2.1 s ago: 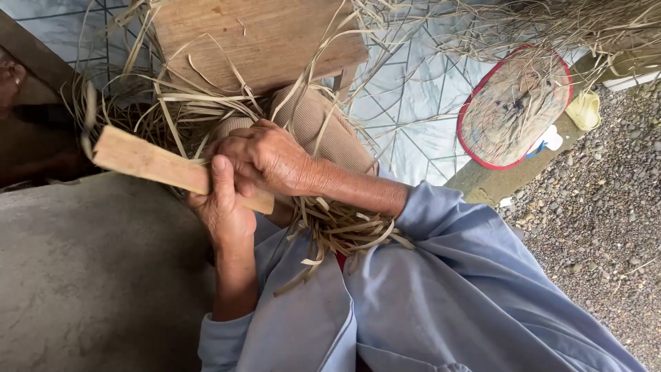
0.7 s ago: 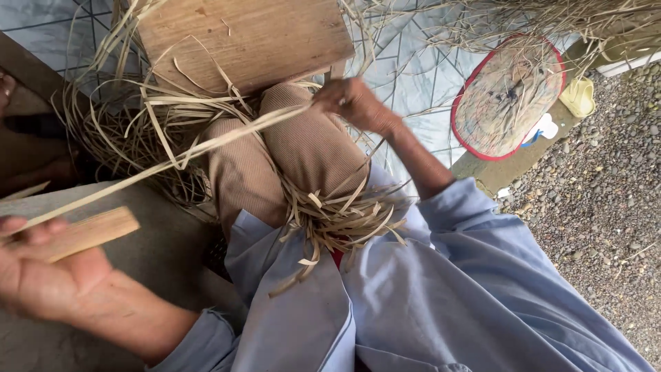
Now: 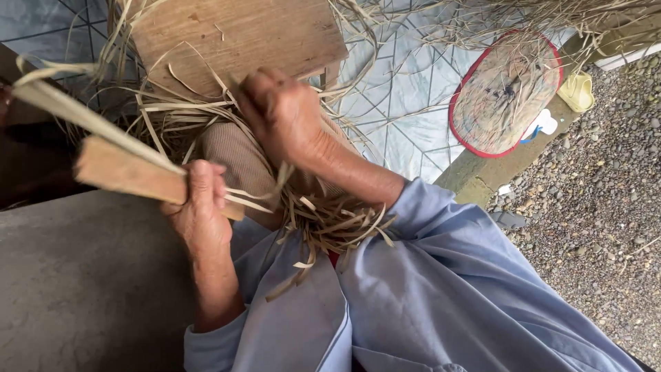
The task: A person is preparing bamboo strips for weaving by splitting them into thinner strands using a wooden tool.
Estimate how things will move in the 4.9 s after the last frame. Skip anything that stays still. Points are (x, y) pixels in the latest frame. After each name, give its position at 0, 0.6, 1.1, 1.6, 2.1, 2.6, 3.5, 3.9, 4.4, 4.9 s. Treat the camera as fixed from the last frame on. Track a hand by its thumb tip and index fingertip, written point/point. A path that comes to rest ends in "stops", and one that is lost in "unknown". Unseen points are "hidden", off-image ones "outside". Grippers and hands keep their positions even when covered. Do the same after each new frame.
flat wooden tool: (157, 181) (88, 195) (57, 232) (68, 235) (284, 173) (229, 184) (198, 160) (221, 75) (119, 180) (201, 174)
pair of thin bamboo strips: (170, 167) (187, 176) (89, 70) (227, 57) (192, 136) (210, 144) (237, 156) (279, 71) (273, 64) (230, 130)
left hand: (197, 163)/(214, 167) (131, 163)/(136, 180) (26, 196)/(41, 197) (89, 202)/(104, 196) (313, 173)/(313, 173) (265, 164)/(258, 158) (229, 141)/(239, 139) (242, 92)/(236, 84) (157, 166)/(158, 158) (240, 173)/(229, 154)
right hand: (237, 99)/(245, 97) (235, 169)/(240, 164) (326, 36)/(329, 44) outside (278, 123)/(283, 144) outside (283, 175)/(271, 152) (311, 117)/(306, 127) (317, 113)/(309, 116) (287, 158)/(282, 158)

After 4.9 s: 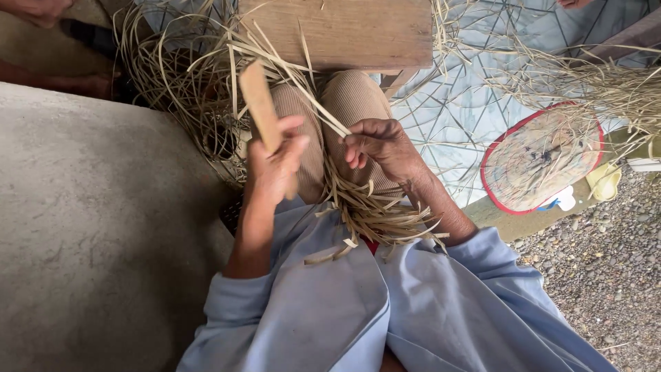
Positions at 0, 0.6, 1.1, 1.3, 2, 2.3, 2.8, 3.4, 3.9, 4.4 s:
flat wooden tool: (268, 126) (292, 115) (286, 110) (253, 100) (368, 105) (342, 65) (270, 30) (350, 144) (220, 36) (375, 114)
pair of thin bamboo strips: (308, 95) (316, 117) (325, 126) (315, 121) (354, 62) (357, 90) (343, 104) (376, 100) (347, 118) (391, 109)
left hand: (305, 138)/(297, 117) (330, 128)/(322, 124) (321, 121)/(318, 119) (292, 105)/(288, 107) (379, 110)/(357, 123) (347, 70)/(339, 95) (279, 27)/(281, 48) (371, 120)/(365, 126) (231, 23)/(248, 44) (378, 126)/(366, 145)
right hand: (349, 139)/(345, 138) (342, 136)/(339, 147) (337, 148)/(342, 146) (354, 148)/(357, 151) (355, 136)/(358, 148) (359, 141)/(355, 150) (376, 174)/(372, 184) (365, 126)/(366, 131) (369, 187)/(364, 191) (364, 154)/(360, 153)

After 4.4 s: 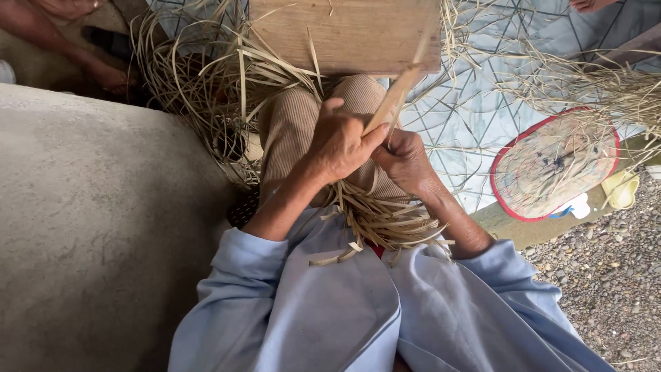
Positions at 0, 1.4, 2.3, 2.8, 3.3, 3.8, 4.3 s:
flat wooden tool: (382, 114) (357, 139) (374, 92) (290, 40) (313, 93) (274, 90) (364, 107)
pair of thin bamboo strips: (398, 109) (380, 94) (395, 87) (345, 106) (348, 116) (329, 112) (318, 84)
left hand: (385, 126)/(372, 145) (375, 121)/(368, 122) (372, 95)/(364, 117) (306, 45)/(302, 57) (346, 104)/(340, 109) (302, 95)/(302, 106) (378, 118)/(354, 136)
right hand: (371, 154)/(367, 153) (365, 133)/(371, 140) (367, 142)/(363, 147) (379, 141)/(376, 150) (353, 127)/(352, 133) (359, 136)/(360, 138) (357, 142)/(365, 151)

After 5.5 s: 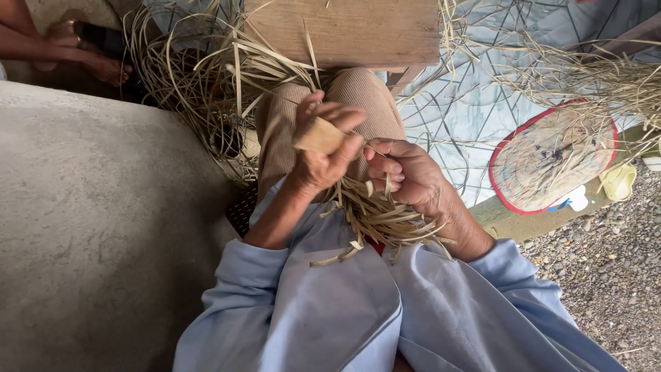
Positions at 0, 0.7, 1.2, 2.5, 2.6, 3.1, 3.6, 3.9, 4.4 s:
flat wooden tool: (320, 138) (252, 48) (359, 96) (293, 110) (323, 113) (337, 107) (236, 129) (30, 112) (294, 97)
pair of thin bamboo strips: (367, 145) (337, 131) (354, 148) (330, 114) (369, 104) (390, 112) (397, 88) (354, 64) (410, 119)
left hand: (261, 59)/(261, 64) (277, 45)/(272, 70) (376, 98)/(359, 113) (331, 114)/(336, 122) (354, 131)/(352, 136) (367, 128)/(360, 128) (249, 151)/(251, 151) (83, 137)/(40, 126) (331, 102)/(342, 94)
right hand: (387, 157)/(382, 160) (378, 169)/(376, 174) (367, 159)/(368, 173) (365, 120)/(363, 99) (353, 129)/(349, 117) (346, 120)/(350, 113) (518, 35)/(520, 44) (555, 37)/(555, 46) (364, 102)/(365, 112)

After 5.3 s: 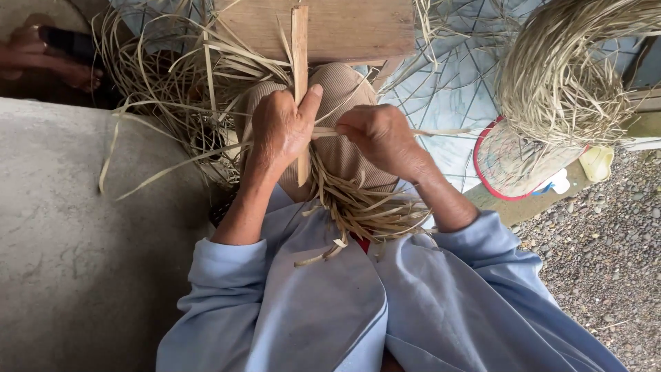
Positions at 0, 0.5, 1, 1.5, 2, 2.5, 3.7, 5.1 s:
flat wooden tool: (301, 95) (329, 100) (293, 86) (185, 81) (332, 178) (168, 65) (236, 68) (235, 65)
pair of thin bamboo strips: (323, 131) (237, 134) (317, 132) (290, 130) (260, 142) (276, 128) (320, 129) (301, 124)
left hand: (317, 88)/(302, 119) (344, 98)/(326, 128) (301, 90)/(298, 111) (199, 82)/(196, 105) (353, 132)/(348, 132) (183, 47)/(199, 57) (243, 59)/(244, 80) (276, 81)/(274, 98)
right hand: (340, 131)/(337, 129) (333, 140)/(343, 144) (365, 148)/(366, 160) (395, 150)/(395, 159) (352, 127)/(348, 136) (349, 177)/(345, 187) (441, 185)/(435, 180) (355, 133)/(350, 140)

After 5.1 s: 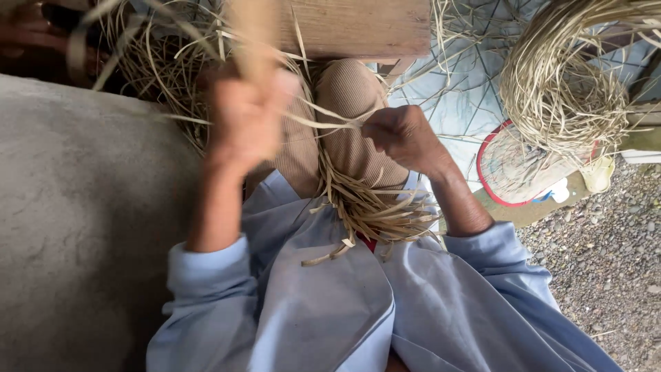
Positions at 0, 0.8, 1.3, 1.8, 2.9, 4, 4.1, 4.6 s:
flat wooden tool: (254, 52) (259, 69) (195, 74) (294, 98) (357, 94) (367, 101) (368, 101) (287, 90)
pair of thin bamboo strips: (315, 117) (328, 125) (300, 112) (338, 124) (259, 116) (264, 104) (266, 104) (334, 132)
left hand: (295, 70)/(291, 88) (270, 75)/(263, 90) (222, 74)/(223, 73) (317, 80)/(302, 76) (367, 106)/(351, 122) (377, 110)/(361, 125) (380, 111)/(361, 125) (298, 87)/(288, 106)
right hand: (367, 129)/(362, 135) (410, 161)/(408, 159) (383, 137)/(378, 141) (355, 139)/(351, 149) (373, 156)/(377, 176) (362, 147)/(374, 154) (361, 144)/(371, 158) (389, 154)/(389, 168)

